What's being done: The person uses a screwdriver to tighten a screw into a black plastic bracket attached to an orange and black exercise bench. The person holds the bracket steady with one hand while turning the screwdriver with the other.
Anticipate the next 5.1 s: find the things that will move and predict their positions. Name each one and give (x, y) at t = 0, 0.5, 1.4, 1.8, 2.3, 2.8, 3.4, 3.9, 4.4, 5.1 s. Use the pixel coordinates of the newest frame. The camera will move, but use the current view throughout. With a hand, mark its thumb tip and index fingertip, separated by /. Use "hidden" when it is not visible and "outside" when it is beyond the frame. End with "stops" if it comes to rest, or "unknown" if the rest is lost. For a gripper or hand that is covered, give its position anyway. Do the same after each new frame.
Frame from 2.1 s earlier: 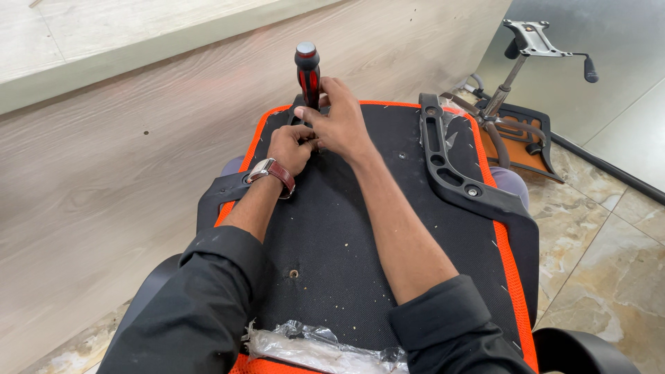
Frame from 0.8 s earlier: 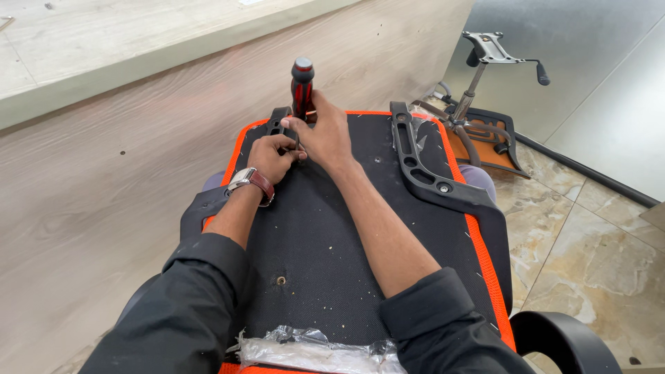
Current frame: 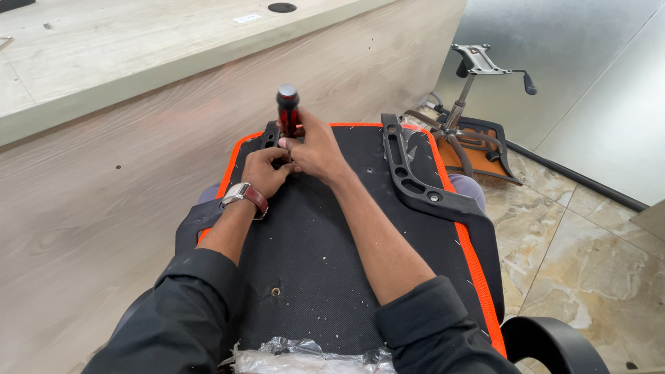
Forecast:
right hand: (282, 142)/(282, 116) (282, 137)/(283, 112) (273, 139)/(284, 117) (272, 137)/(294, 121) (284, 140)/(291, 118) (276, 142)/(297, 129) (277, 136)/(282, 110) (282, 137)/(284, 110) (275, 139)/(291, 118) (280, 140)/(286, 114)

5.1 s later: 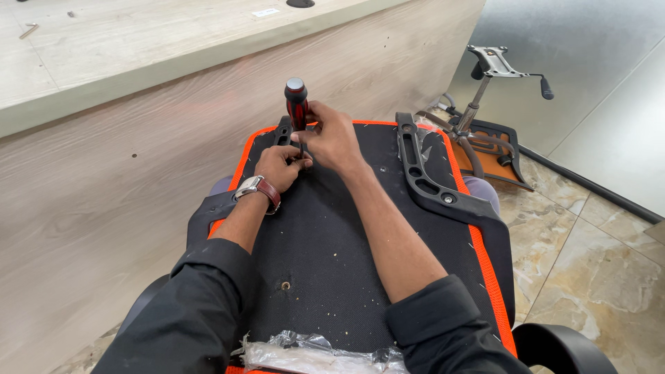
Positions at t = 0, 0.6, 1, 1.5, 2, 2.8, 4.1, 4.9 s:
right hand: (293, 136)/(299, 110) (290, 135)/(304, 119) (294, 141)/(297, 124) (296, 137)/(297, 115) (289, 132)/(299, 114) (286, 135)/(301, 111) (290, 134)/(309, 120) (298, 131)/(303, 110)

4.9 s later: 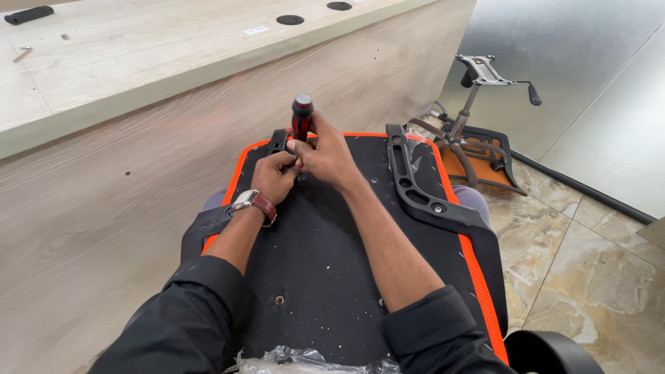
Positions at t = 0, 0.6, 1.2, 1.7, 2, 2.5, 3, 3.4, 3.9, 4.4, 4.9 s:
right hand: (291, 144)/(296, 124) (287, 139)/(295, 112) (294, 140)/(306, 118) (292, 142)/(298, 116) (278, 142)/(304, 126) (285, 141)/(308, 120) (285, 144)/(303, 124) (277, 141)/(302, 126) (282, 141)/(306, 115) (297, 137)/(299, 116) (288, 134)/(311, 118)

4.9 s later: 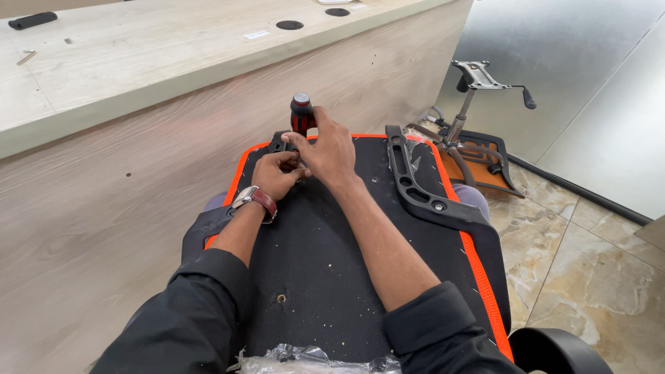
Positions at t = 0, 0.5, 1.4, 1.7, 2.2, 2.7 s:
red and black screwdriver: (300, 126) (287, 133) (297, 123) (313, 107) (320, 103) (326, 91)
black and orange seat with brackets: (346, 252) (346, 252) (346, 252) (354, 238) (348, 230) (353, 224)
left hand: (309, 172)/(305, 163) (302, 175)/(299, 169) (308, 169)/(303, 165) (315, 163)/(305, 159) (310, 156)/(299, 154) (315, 145)/(307, 145)
right hand: (285, 136)/(308, 120) (273, 150)/(297, 128) (295, 141)/(299, 117) (308, 127)/(312, 105) (312, 121)/(319, 103) (318, 108)/(324, 95)

